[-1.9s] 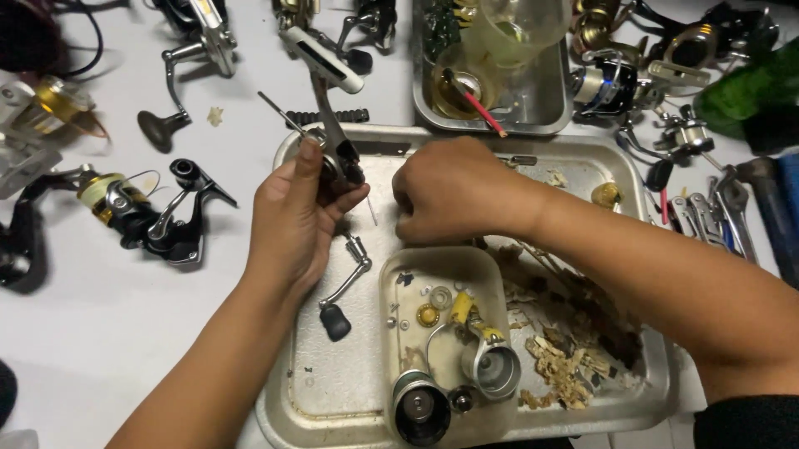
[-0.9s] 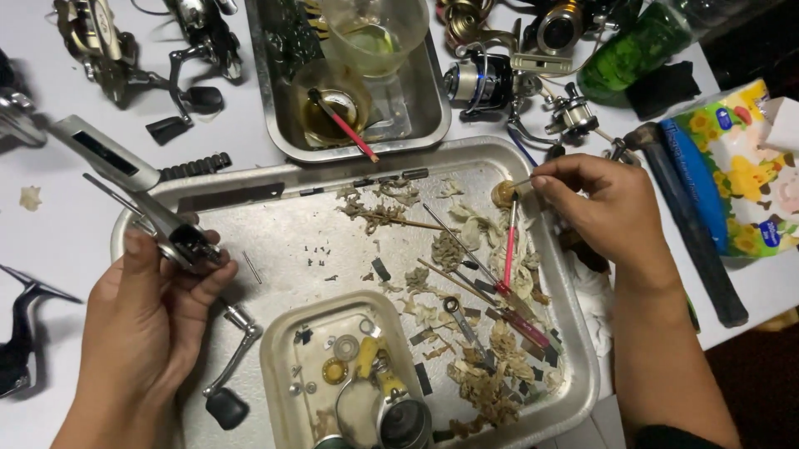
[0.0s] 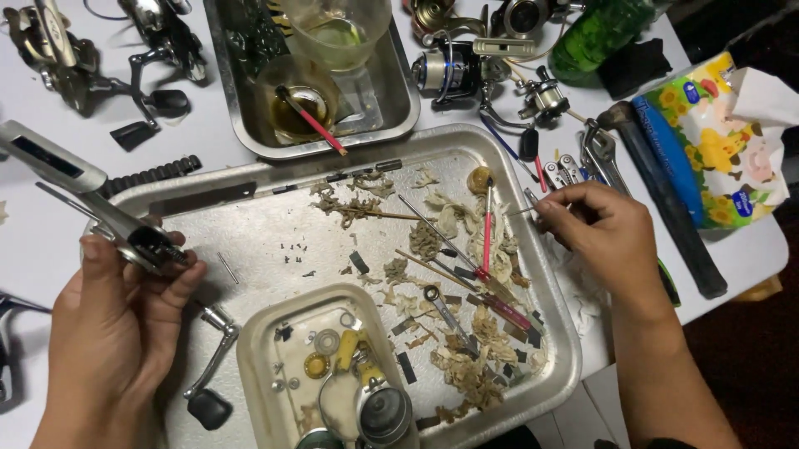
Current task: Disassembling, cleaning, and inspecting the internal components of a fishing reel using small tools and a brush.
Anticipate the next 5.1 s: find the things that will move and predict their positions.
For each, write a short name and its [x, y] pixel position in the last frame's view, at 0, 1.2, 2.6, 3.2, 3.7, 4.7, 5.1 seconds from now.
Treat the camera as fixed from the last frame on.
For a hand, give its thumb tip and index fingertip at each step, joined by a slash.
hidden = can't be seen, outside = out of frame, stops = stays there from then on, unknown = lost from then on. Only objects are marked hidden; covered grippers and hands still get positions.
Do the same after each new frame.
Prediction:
silver fishing reel body: [137, 239] [136, 240] [144, 241] [149, 241] [155, 244] [175, 255] [191, 261]
thin metal pin: [522, 210] [534, 200] [513, 172] [346, 204] [270, 201] [159, 305] [150, 318]
left hand: [92, 240]/[146, 234] [87, 240]/[139, 233] [97, 240]/[156, 236] [82, 250]/[168, 232] [93, 247]/[172, 254] [129, 266]/[199, 249] [149, 269]/[212, 248]
right hand: [538, 207]/[541, 205] [546, 196]/[543, 192] [534, 173]/[531, 168] [383, 204]/[394, 190] [301, 188]/[301, 183] [188, 309]/[218, 296] [177, 339]/[197, 314]

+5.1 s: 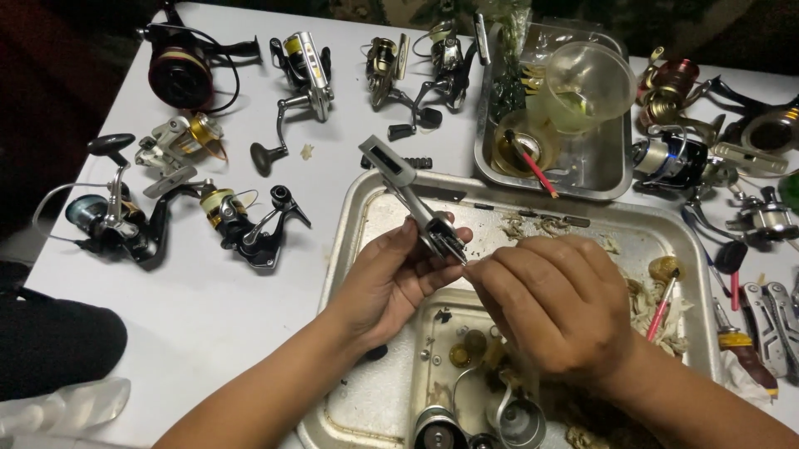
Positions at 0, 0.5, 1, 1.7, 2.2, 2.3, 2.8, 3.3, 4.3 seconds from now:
silver fishing reel body: [434, 232] [434, 244] [436, 246] [440, 246] [433, 240] [410, 220] [370, 172] [361, 170] [357, 178]
thin metal pin: [456, 253] [459, 263] [459, 266] [457, 268] [450, 260] [424, 234] hidden hidden hidden
left hand: [414, 226]/[446, 229] [418, 244]/[459, 230] [418, 246]/[460, 231] [420, 241]/[455, 236] [411, 234]/[450, 226] [381, 213]/[422, 200] [342, 170]/[376, 175] [334, 167]/[365, 174] [339, 168]/[362, 166]
right hand: [471, 274]/[480, 265] [480, 294]/[478, 274] [481, 320]/[475, 280] [468, 296]/[473, 263] [470, 292]/[469, 251] [490, 248]/[486, 233] [413, 248]/[422, 247] [412, 248]/[424, 248] [748, 247]/[733, 237]

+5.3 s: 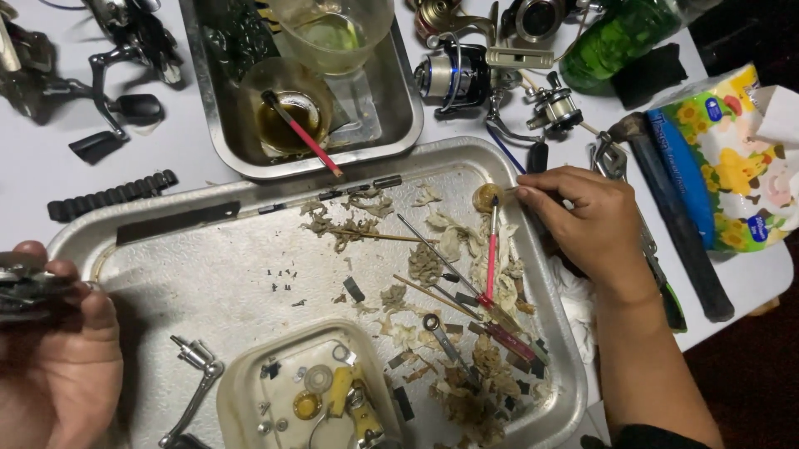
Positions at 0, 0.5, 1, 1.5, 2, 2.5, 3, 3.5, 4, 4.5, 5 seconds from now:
silver fishing reel body: [27, 289] [22, 288] [22, 288] [23, 288] [21, 290] [91, 267] [150, 332] [199, 334] [151, 367] [142, 352] [143, 359]
thin metal pin: [509, 190] [522, 184] [497, 195] [499, 195] [501, 195] [519, 197] [136, 448] [98, 363] [87, 283] [109, 244] [246, 353]
left hand: outside/[13, 257] outside/[5, 260] outside/[12, 260] outside/[12, 264] outside/[11, 263] [12, 286]/[108, 247] [67, 353]/[191, 330] [150, 354]/[244, 350] [163, 432]/[69, 354] [189, 404]/[113, 306] [198, 391]/[100, 324]
right hand: [519, 191]/[521, 183] [538, 191]/[542, 182] [502, 204]/[507, 192] [496, 199]/[502, 190] [514, 193]/[520, 191] [550, 188]/[545, 183] [168, 429]/[149, 410] [118, 339]/[108, 336] [119, 270]/[110, 267] [146, 250]/[157, 242] [275, 355]/[281, 331]

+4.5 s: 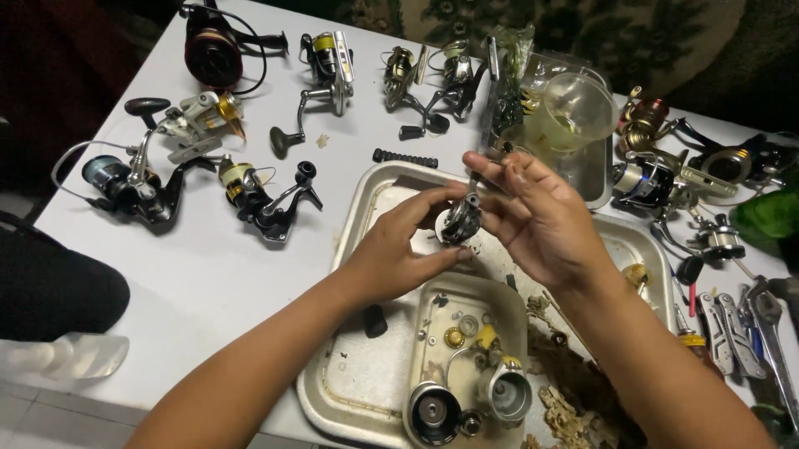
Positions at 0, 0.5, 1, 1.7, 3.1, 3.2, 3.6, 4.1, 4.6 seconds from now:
silver fishing reel body: [462, 220] [459, 224] [470, 238] [470, 239] [475, 242] [475, 243] [475, 239] [477, 244] [476, 248]
thin metal pin: [491, 161] [546, 229] [484, 250] [487, 249] [480, 258] [479, 259] [480, 258] [475, 271] [468, 274]
left hand: [468, 258]/[465, 191] [463, 260]/[464, 194] [470, 272]/[470, 210] [470, 274]/[473, 213] [464, 276]/[476, 217] [465, 274]/[475, 218] [451, 265]/[472, 210] [461, 241]/[475, 219] [468, 253]/[479, 220]
right hand: [508, 170]/[508, 170] [574, 230]/[572, 225] [500, 257]/[502, 248] [499, 253]/[504, 247] [497, 267]/[504, 258] [492, 261]/[497, 256] [494, 278]/[507, 254] [488, 283]/[501, 250] [471, 286]/[487, 257]

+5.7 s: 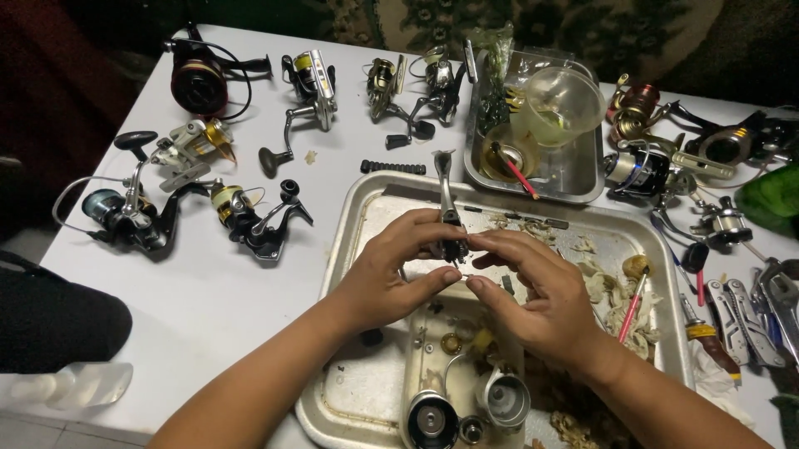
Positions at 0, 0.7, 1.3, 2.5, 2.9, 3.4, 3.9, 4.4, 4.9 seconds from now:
silver fishing reel body: [449, 237] [449, 235] [456, 246] [462, 260] [461, 262] [459, 259] [464, 259] stops
left hand: [452, 278]/[459, 236] [431, 257]/[444, 227] [457, 276]/[469, 244] [461, 288]/[473, 249] [467, 289]/[481, 253] [463, 285]/[476, 249] [462, 291]/[474, 231] [464, 292]/[472, 227] [460, 288]/[469, 227]
right hand: [472, 285]/[472, 241] [477, 271]/[478, 247] [468, 267]/[463, 266] [474, 280]/[479, 258] [466, 282]/[478, 264] [472, 277]/[478, 258] [483, 275]/[490, 253] [481, 279]/[492, 257] [483, 277]/[487, 253]

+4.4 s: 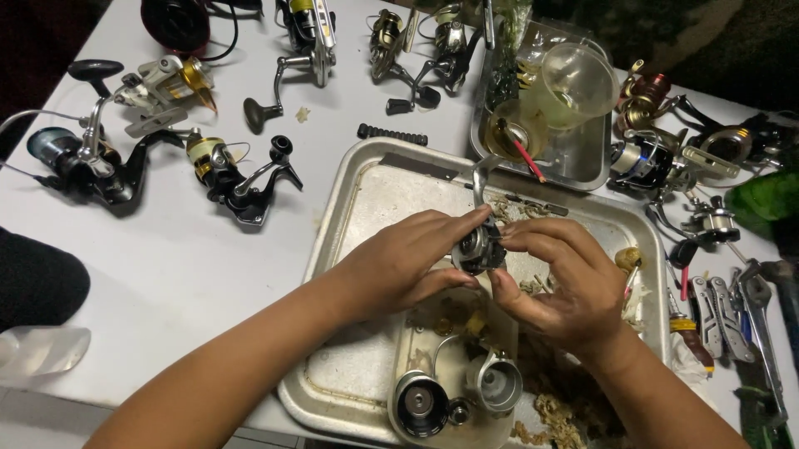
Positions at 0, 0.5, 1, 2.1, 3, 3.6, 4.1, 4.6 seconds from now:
left hand: [470, 276]/[488, 207] [466, 272]/[484, 207] [467, 278]/[486, 204] [464, 274]/[477, 202] [462, 286]/[474, 203] [464, 286]/[474, 203] [465, 292]/[476, 205] [463, 286]/[473, 196]
right hand: [493, 263]/[507, 241] [494, 262]/[500, 237] [496, 269]/[504, 247] [491, 271]/[501, 249] [496, 283]/[512, 252] [500, 279]/[514, 247] [491, 286]/[510, 254] [506, 277]/[504, 244]

